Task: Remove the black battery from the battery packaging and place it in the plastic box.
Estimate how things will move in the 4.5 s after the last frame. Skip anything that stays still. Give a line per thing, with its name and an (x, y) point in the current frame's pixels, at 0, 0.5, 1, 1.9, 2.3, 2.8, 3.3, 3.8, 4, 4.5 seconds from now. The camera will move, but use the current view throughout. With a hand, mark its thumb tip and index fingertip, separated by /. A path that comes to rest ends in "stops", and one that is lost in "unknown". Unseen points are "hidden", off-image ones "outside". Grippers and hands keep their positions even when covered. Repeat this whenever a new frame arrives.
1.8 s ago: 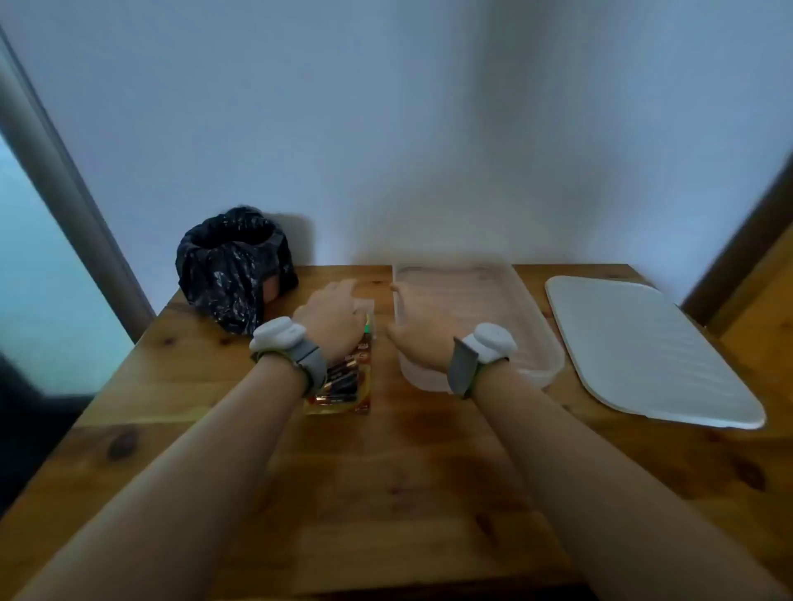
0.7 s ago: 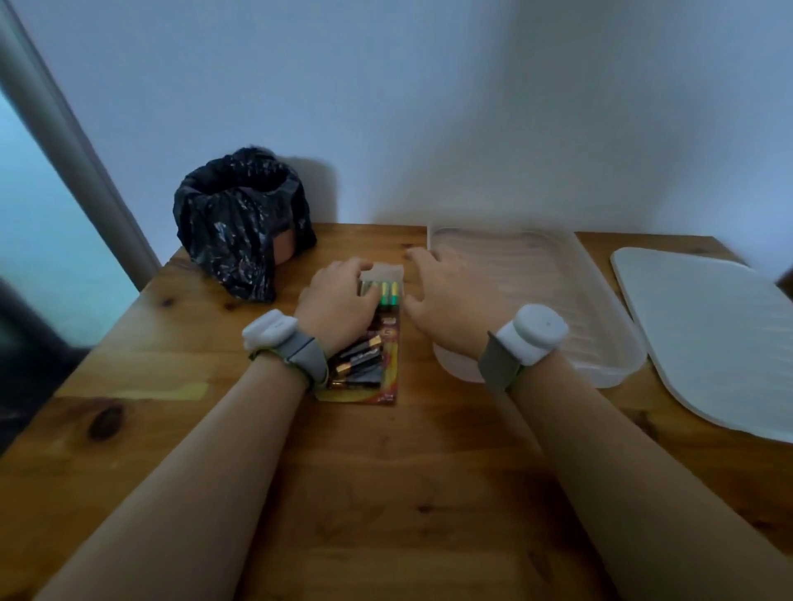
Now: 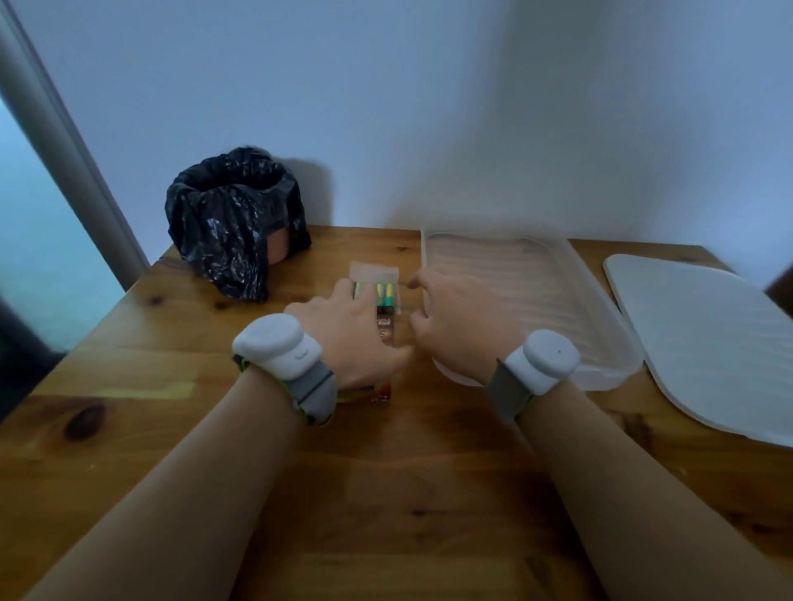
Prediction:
red and white battery blister pack: (384, 335) (384, 335) (410, 340) (405, 289) (403, 260) (397, 246) (418, 244) (427, 249) (433, 253) (443, 255)
left hand: (429, 338)/(369, 296) (416, 342)/(377, 301) (402, 359)/(386, 320) (365, 310)/(381, 279) (412, 262)/(402, 248) (402, 247)/(388, 226) (404, 256)/(396, 227) (407, 267)/(377, 212) (411, 267)/(390, 221) (416, 275)/(397, 274)
right hand: (418, 306)/(410, 287) (416, 305)/(410, 281) (417, 303)/(408, 280) (426, 274)/(417, 258) (410, 264)/(417, 235) (397, 272)/(415, 225) (407, 269)/(413, 237) (409, 282)/(422, 239) (409, 277)/(417, 249) (415, 274)/(420, 260)

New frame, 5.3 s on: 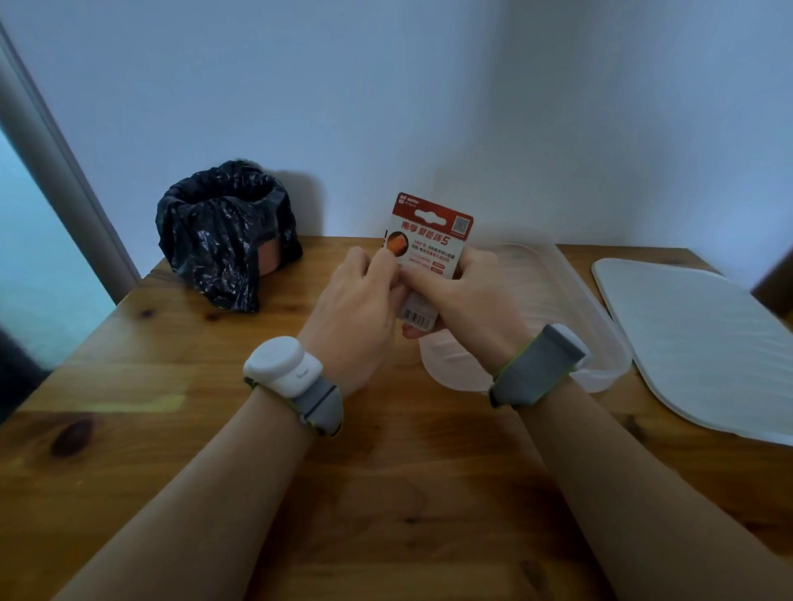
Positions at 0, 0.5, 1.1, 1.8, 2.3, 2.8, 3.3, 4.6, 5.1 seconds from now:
left hand: (406, 281)/(396, 282) (404, 284)/(392, 289) (404, 284)/(397, 284) (410, 273)/(394, 281) (406, 287)/(392, 303) (406, 287)/(388, 295) (407, 274)/(391, 292) (419, 285)/(384, 296) (400, 281)/(383, 295)

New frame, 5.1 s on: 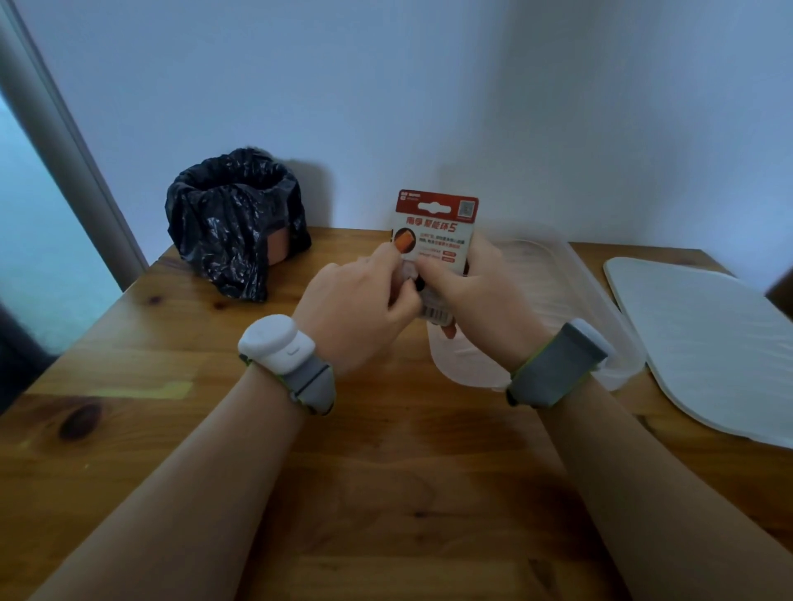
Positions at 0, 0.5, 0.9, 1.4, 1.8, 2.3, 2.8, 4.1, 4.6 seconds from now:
red and white battery blister pack: (431, 254) (434, 253) (443, 251) (450, 248) (458, 237) (490, 239) (507, 245) (538, 256) (552, 251)
black and gold battery: hidden hidden hidden hidden hidden hidden hidden (509, 276) (500, 330)
left hand: (412, 273)/(394, 287) (409, 276)/(396, 262) (402, 260)/(391, 245) (400, 259)/(412, 250) (425, 252)/(425, 242) (466, 260)/(460, 247) (491, 268)/(477, 256) (491, 268)/(483, 277) (493, 316)/(496, 314)
right hand: (416, 257)/(417, 247) (414, 259)/(420, 245) (428, 264)/(437, 247) (420, 273)/(434, 246) (436, 265)/(444, 235) (477, 255)/(479, 235) (497, 264)/(499, 241) (528, 278)/(532, 254) (540, 269)/(547, 244)

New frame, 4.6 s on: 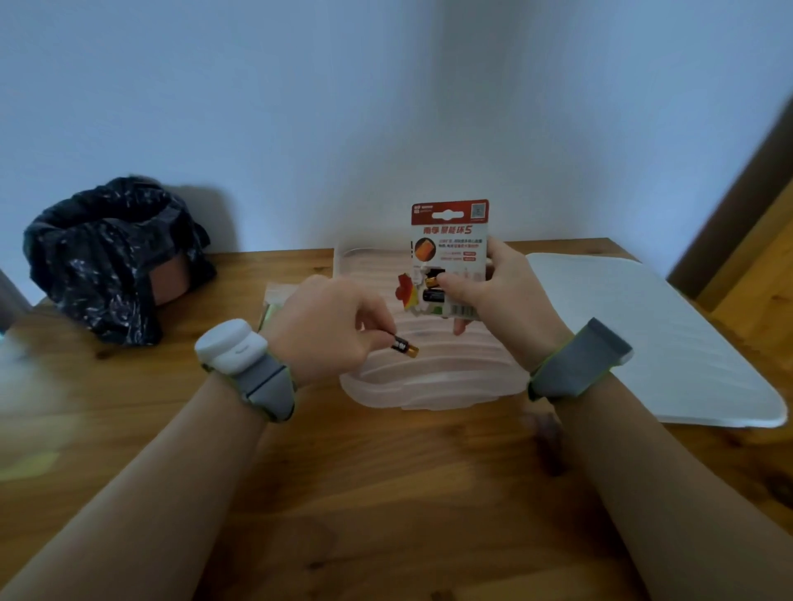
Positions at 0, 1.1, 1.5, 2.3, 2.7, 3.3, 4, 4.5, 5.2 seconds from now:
red and white battery blister pack: (449, 259) (438, 264) (435, 268) (419, 276) (417, 275) (420, 277) (437, 273) (454, 268) (445, 269)
black and gold battery: (403, 346) (387, 374) stops
black and gold battery: hidden hidden hidden hidden (406, 304) (402, 298) (384, 300) (381, 329) (377, 363)
left hand: (397, 332)/(401, 329) (407, 352)/(384, 355) (389, 272)/(392, 258) (400, 310)/(394, 286) (400, 304)/(392, 286) (391, 290)/(388, 288) (374, 272)/(393, 259) (402, 322)/(408, 315) (409, 341)/(402, 339)
right hand: (439, 278)/(444, 252) (429, 284)/(433, 257) (426, 283)/(427, 262) (419, 283)/(410, 267) (418, 284)/(410, 270) (418, 283)/(414, 269) (432, 281)/(431, 265) (448, 273)/(448, 253) (439, 277)/(440, 256)

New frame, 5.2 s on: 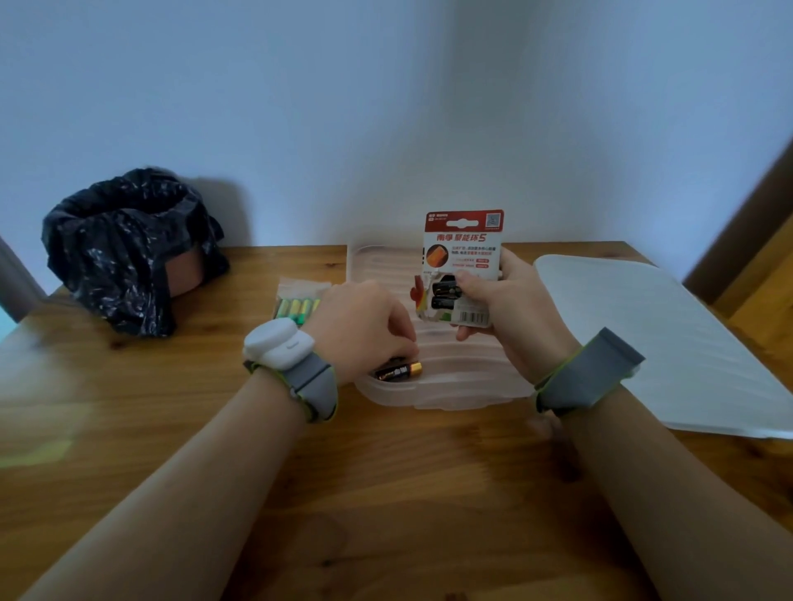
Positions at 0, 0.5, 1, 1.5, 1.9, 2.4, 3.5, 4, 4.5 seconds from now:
red and white battery blister pack: (461, 268) (456, 270) (436, 279) (444, 276) (474, 265) (469, 267) (451, 275) (433, 278) (437, 279)
black and gold battery: hidden hidden (421, 306) (418, 305) (382, 281) (392, 329) (392, 343) stops
left hand: (423, 340)/(416, 338) (422, 279)/(423, 272) (425, 310)/(416, 285) (420, 302)/(409, 291) (378, 281)/(378, 274) (395, 310)/(393, 309) (398, 269)/(395, 276) (421, 311)/(417, 294) (414, 299)/(410, 284)
right hand: (455, 275)/(457, 255) (451, 278)/(451, 260) (433, 287)/(429, 267) (439, 283)/(436, 267) (463, 273)/(466, 257) (460, 273)/(463, 258) (445, 284)/(445, 263) (435, 287)/(425, 268) (434, 283)/(426, 270)

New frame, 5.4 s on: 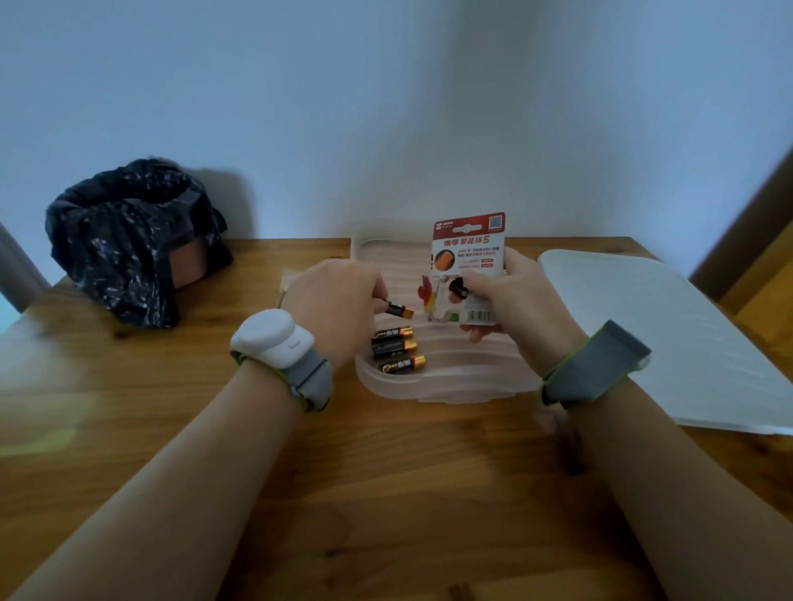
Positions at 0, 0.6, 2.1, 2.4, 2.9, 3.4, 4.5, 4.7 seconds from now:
red and white battery blister pack: (468, 269) (460, 268) (473, 254) (463, 255) (457, 247) (474, 243) (454, 248) (446, 259)
black and gold battery: (395, 309) (392, 321) hidden hidden hidden hidden (407, 321) (407, 321)
black and gold battery: (460, 288) (452, 286) (444, 269) (442, 273) (438, 262) (447, 261) (429, 282) (429, 292)
left hand: (385, 292)/(385, 292) (373, 309)/(371, 311) (430, 277)/(437, 250) (412, 286)/(434, 256) (442, 286)/(445, 232) (431, 284)/(441, 243) (422, 284)/(422, 265) (419, 291)/(414, 274)
right hand: (462, 270)/(461, 259) (457, 270)/(456, 258) (456, 262)/(454, 251) (447, 268)/(447, 258) (442, 258)/(444, 248) (461, 248)/(461, 240) (447, 258)/(443, 246) (438, 265)/(438, 253)

